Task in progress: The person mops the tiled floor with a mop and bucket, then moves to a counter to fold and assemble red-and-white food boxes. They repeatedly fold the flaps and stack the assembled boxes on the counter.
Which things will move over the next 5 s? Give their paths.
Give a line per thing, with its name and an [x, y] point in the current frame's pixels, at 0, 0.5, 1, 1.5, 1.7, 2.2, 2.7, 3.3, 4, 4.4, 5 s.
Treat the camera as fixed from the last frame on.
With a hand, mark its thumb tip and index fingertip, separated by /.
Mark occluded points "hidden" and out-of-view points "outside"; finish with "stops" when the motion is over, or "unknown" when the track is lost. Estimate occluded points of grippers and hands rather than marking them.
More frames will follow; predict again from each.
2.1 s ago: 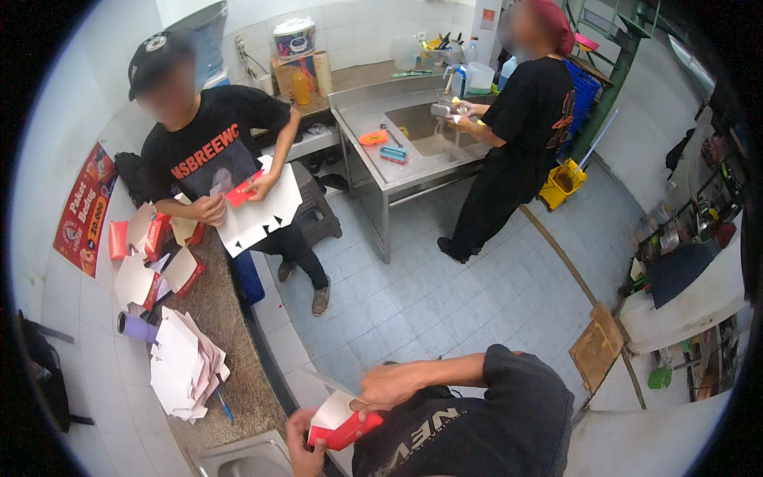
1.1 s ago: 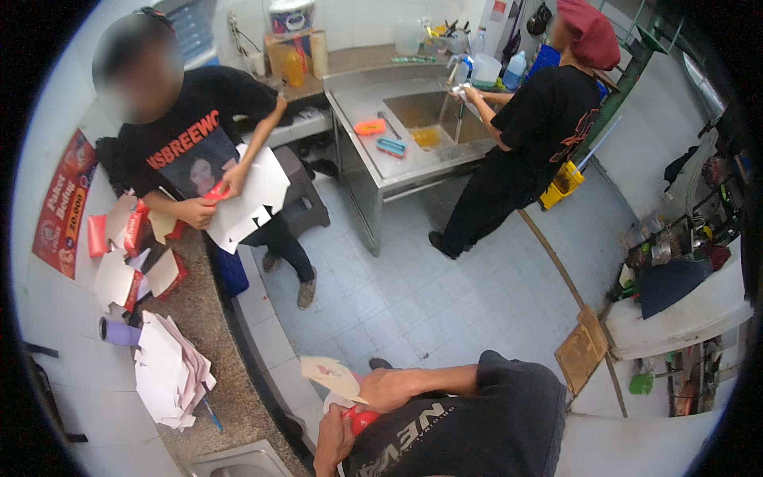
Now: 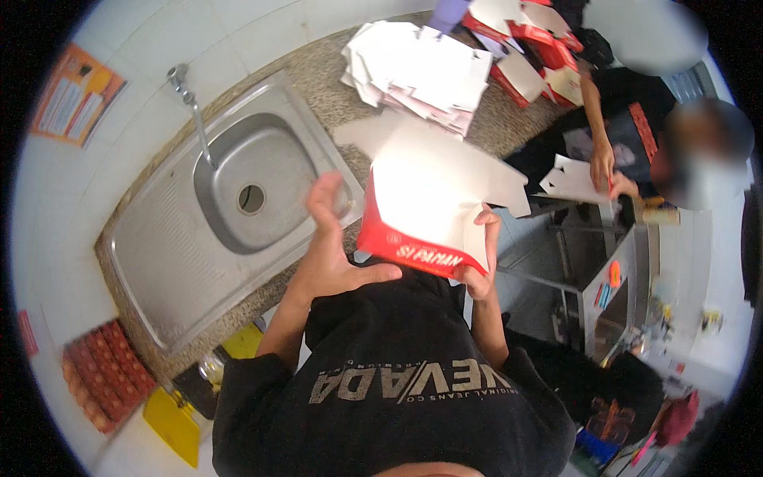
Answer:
red-and-white food box: [427, 209] [387, 149] [313, 181] [299, 176] [297, 180] [306, 198] [375, 173] [385, 162] [387, 153] [390, 159] [390, 159]
red-and-white food box: hidden hidden hidden hidden hidden hidden hidden [362, 59] [377, 18] [388, 72] [452, 276]
stack of flat white box blanks: [417, 72] [417, 72] [416, 78] [406, 74] [383, 80] [365, 66] [374, 65] stops
blue pen: [385, 135] [385, 135] [385, 135] [385, 135] [385, 135] [385, 135] [428, 129] [462, 124] stops
left hand: [398, 262]/[344, 182] [367, 221]/[322, 205] [317, 247]/[306, 251] [305, 240]/[294, 245] [305, 243]/[298, 251] [329, 246]/[301, 264] [387, 219]/[346, 201] [391, 205]/[346, 180] [388, 191]/[346, 168] [401, 250]/[373, 209] [465, 381]/[488, 375]
right hand: [455, 270]/[471, 217] [467, 151]/[466, 127] [444, 101]/[448, 109] [436, 96]/[439, 92] [421, 80]/[422, 74] [401, 60]/[409, 46] [442, 136]/[429, 130] [416, 52]/[431, 44] [418, 10]/[417, 8] [482, 102]/[469, 93] [477, 335]/[469, 335]

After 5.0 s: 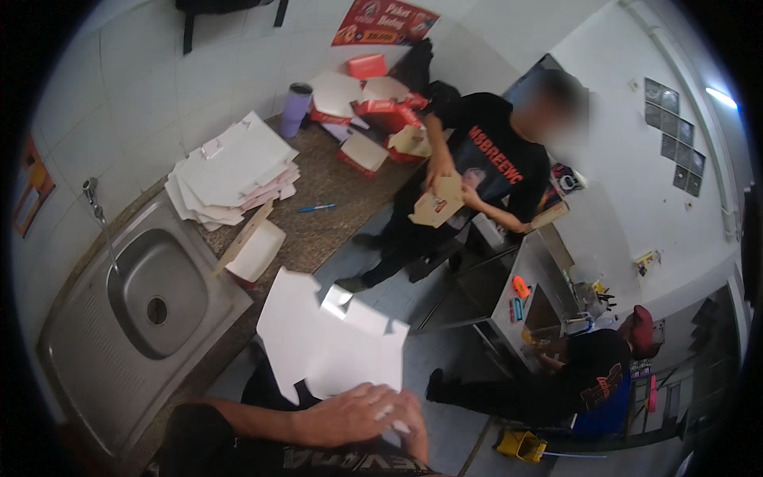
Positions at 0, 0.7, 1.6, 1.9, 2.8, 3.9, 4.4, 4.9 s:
red-and-white food box: [334, 340] [346, 453] [354, 429] [349, 428] [368, 439] [374, 445] [373, 440] [360, 417]
left hand: [374, 425]/[394, 413] [365, 461]/[355, 456] [377, 453]/[378, 449] [378, 455]/[382, 448] [367, 445]/[370, 435] [376, 439]/[377, 431] [367, 437]/[372, 426] [340, 433]/[329, 405]
right hand: [387, 388]/[381, 391] [393, 465]/[395, 455] [398, 458]/[401, 451] [389, 462]/[390, 455] [391, 447]/[389, 443] [391, 448]/[390, 443] [387, 446]/[386, 441] [356, 451]/[361, 441]

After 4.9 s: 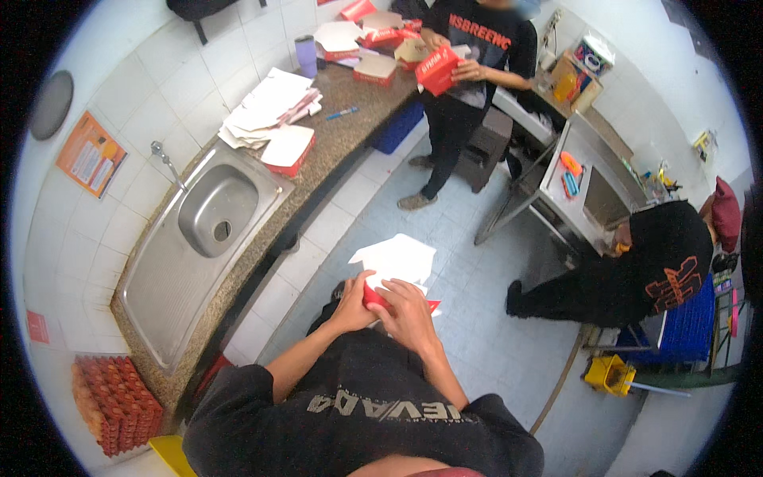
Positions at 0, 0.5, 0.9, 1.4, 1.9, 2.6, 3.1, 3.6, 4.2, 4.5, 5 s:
red-and-white food box: [393, 277] [409, 273] [430, 278] [414, 312] [396, 326] [392, 326] [387, 307] [392, 337] [381, 290] [362, 233] [343, 191]
left hand: [380, 305]/[367, 272] [364, 271]/[383, 281] [374, 269]/[400, 277] [389, 327]/[395, 306] [384, 331]/[396, 323] [383, 326]/[391, 307] [356, 296]/[356, 276] [382, 334]/[378, 323] [380, 304]/[371, 279] [389, 279]/[384, 244] [320, 214]/[308, 171]
right hand: [379, 301]/[384, 289] [454, 293]/[447, 293] [479, 287]/[471, 282] [446, 315]/[437, 321] [404, 341]/[415, 335] [400, 334]/[394, 315] [402, 322]/[407, 325] [399, 345]/[410, 347] [390, 310]/[401, 289] [370, 278]/[399, 238] [362, 228]/[381, 189]

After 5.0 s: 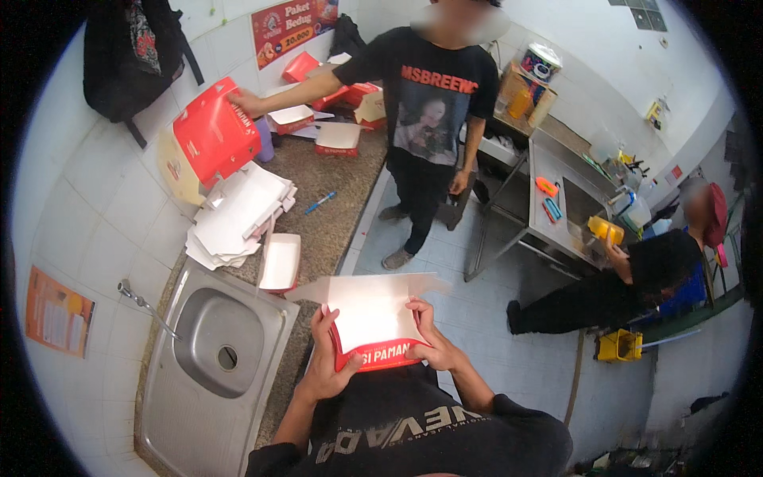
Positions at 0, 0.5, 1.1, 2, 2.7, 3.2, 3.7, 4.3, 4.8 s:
red-and-white food box: [376, 324] [376, 273] [289, 264] [270, 260] [265, 255] stops
left hand: [365, 360]/[330, 314] [381, 308]/[315, 268] [282, 293]/[275, 296] [260, 285]/[252, 284] [253, 280]/[253, 277] [253, 277]/[252, 274] [253, 276]/[251, 274] [256, 280]/[247, 278] [249, 277]/[244, 277]
right hand: [406, 355]/[409, 306] [402, 244]/[384, 240] [283, 228]/[278, 231] [277, 227]/[271, 231] [274, 223]/[271, 231] [278, 223]/[274, 229] [282, 224]/[278, 227] [277, 232]/[273, 232] [267, 235]/[267, 236]

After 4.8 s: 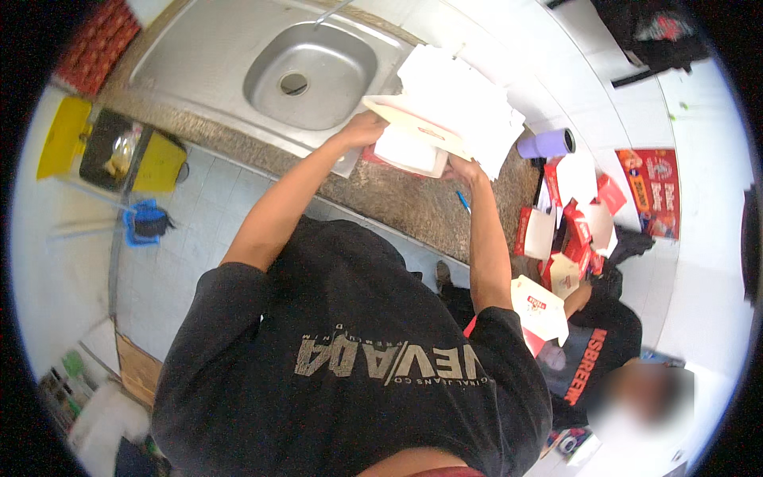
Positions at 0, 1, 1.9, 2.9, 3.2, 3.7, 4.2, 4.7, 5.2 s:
red-and-white food box: [402, 160] [409, 161] [414, 162] [408, 169] [419, 177] [411, 172] [414, 166] [411, 161] [403, 171]
red-and-white food box: [414, 140] [424, 149] [431, 155] [431, 168] [437, 178] [403, 171] [395, 158] [396, 158] [396, 164]
left hand: [393, 119]/[392, 113] [393, 133]/[393, 134] [395, 135]/[392, 144] [398, 157]/[398, 154] [399, 163]/[401, 159] [375, 154]/[373, 156] [364, 133]/[362, 131] [371, 136]/[363, 140] [368, 139]/[362, 142]
right hand: [440, 145]/[438, 144] [452, 151]/[456, 156] [449, 159]/[461, 157] [441, 154]/[446, 139] [459, 172]/[462, 163] [432, 163]/[437, 163] [428, 156]/[431, 161] [430, 166]/[433, 167] [421, 170]/[425, 173]

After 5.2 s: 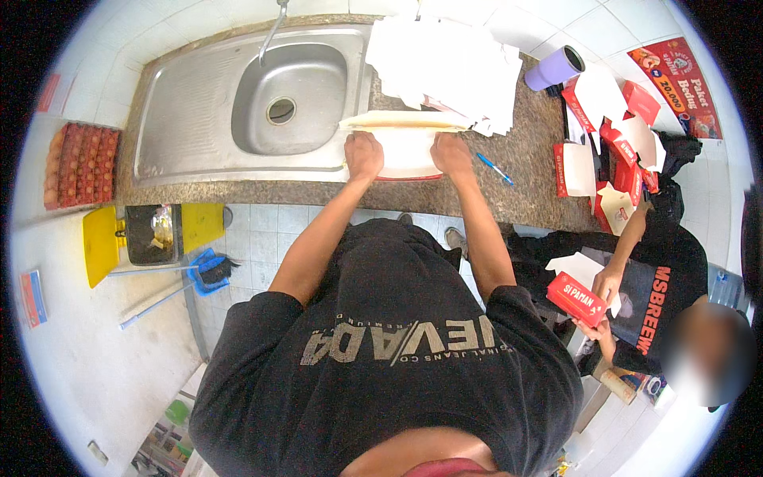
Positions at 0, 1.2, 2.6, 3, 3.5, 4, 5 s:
red-and-white food box: [407, 160] [416, 182] [402, 172] [407, 153] [408, 146] [402, 143] [396, 149]
red-and-white food box: [407, 147] [417, 165] [402, 166] [406, 148] [408, 143] [403, 139] [398, 143]
flat red-and-white box blank: hidden hidden [452, 64] [451, 64] [478, 22] [446, 42] [516, 9]
left hand: [370, 134]/[366, 137] [385, 207]/[376, 178] [376, 199]/[369, 157] [387, 181]/[372, 138] [387, 173]/[376, 143] [382, 176]/[371, 143] [321, 259]/[318, 238]
right hand: [434, 144]/[439, 144] [473, 183]/[461, 169] [444, 198]/[446, 175] [463, 117]/[461, 106] [516, 50]/[518, 46] [470, 77]/[480, 74] [556, 29]/[565, 41]

